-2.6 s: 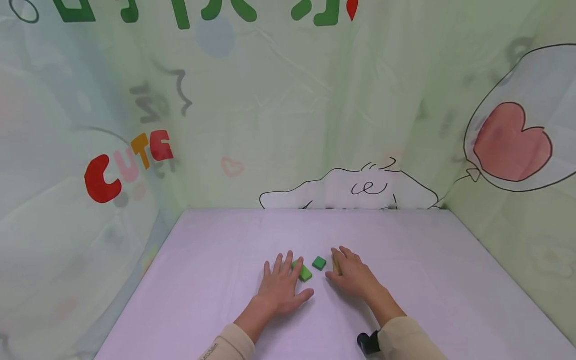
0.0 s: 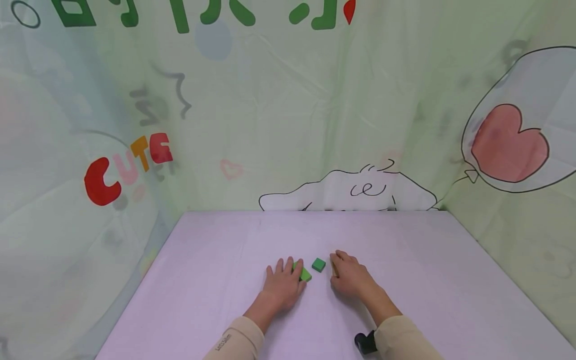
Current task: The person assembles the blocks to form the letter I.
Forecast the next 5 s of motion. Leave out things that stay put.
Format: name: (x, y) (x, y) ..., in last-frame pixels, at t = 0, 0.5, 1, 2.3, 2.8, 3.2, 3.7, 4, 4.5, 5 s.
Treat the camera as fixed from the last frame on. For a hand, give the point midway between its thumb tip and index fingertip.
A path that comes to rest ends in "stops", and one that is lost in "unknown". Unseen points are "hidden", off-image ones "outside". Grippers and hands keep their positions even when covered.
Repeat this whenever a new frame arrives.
plain wooden rectangular block: (334, 267) (334, 267) (335, 267) (335, 268) (333, 275) (330, 281) (329, 285) (328, 286) (327, 289) (327, 293)
right hand: (346, 266) (346, 265) (346, 265) (346, 268) (344, 274) (340, 279) (338, 282) (337, 284) (336, 286) (336, 290)

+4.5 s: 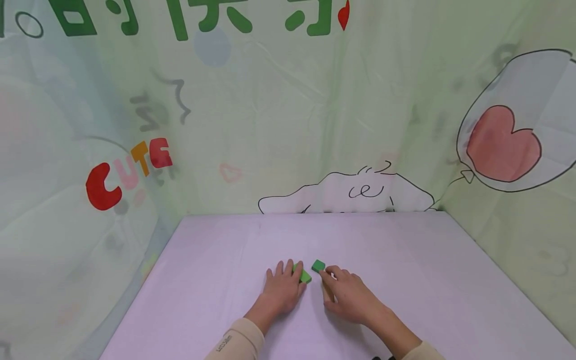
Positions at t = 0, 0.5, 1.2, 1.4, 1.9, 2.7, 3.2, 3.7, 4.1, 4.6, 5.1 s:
plain wooden rectangular block: (327, 290) (326, 293) (325, 299) (326, 301) (326, 305) (324, 312) stops
right hand: (335, 287) (335, 291) (334, 298) (334, 299) (335, 305) (334, 310) (333, 313) (333, 314) (333, 315) (335, 316) (338, 317)

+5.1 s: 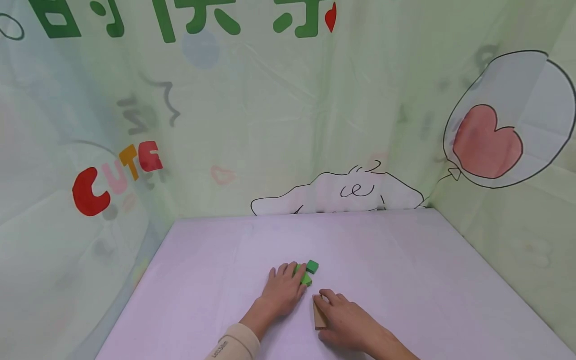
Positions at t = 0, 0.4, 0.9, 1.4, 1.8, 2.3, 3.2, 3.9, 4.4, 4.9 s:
light green rectangular block: (305, 277) (308, 278) (311, 279) (314, 280) (315, 281) (315, 283) (312, 297) (311, 310) (315, 328) (322, 342)

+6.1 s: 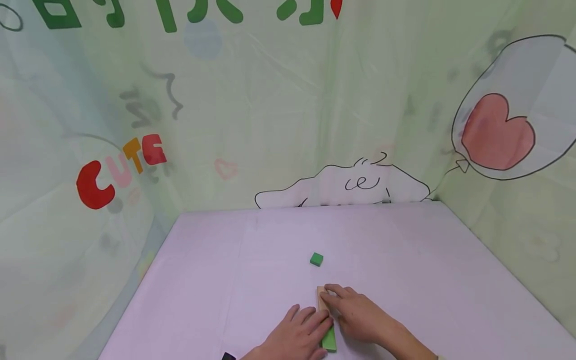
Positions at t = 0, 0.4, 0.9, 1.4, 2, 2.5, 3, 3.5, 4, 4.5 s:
right hand: (342, 306) (342, 306) (342, 305) (341, 304) (339, 288) (340, 271) (340, 266) (339, 261) (337, 259) (335, 256)

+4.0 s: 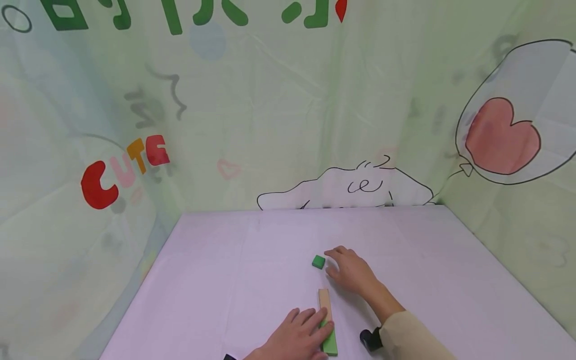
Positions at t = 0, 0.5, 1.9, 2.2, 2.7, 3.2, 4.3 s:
small dark green square block: (319, 262) (319, 262) (320, 261) (320, 260) (320, 265) (320, 270) (322, 275)
right hand: (340, 261) (337, 259) (334, 260) (335, 260) (335, 265) (335, 270) (336, 275)

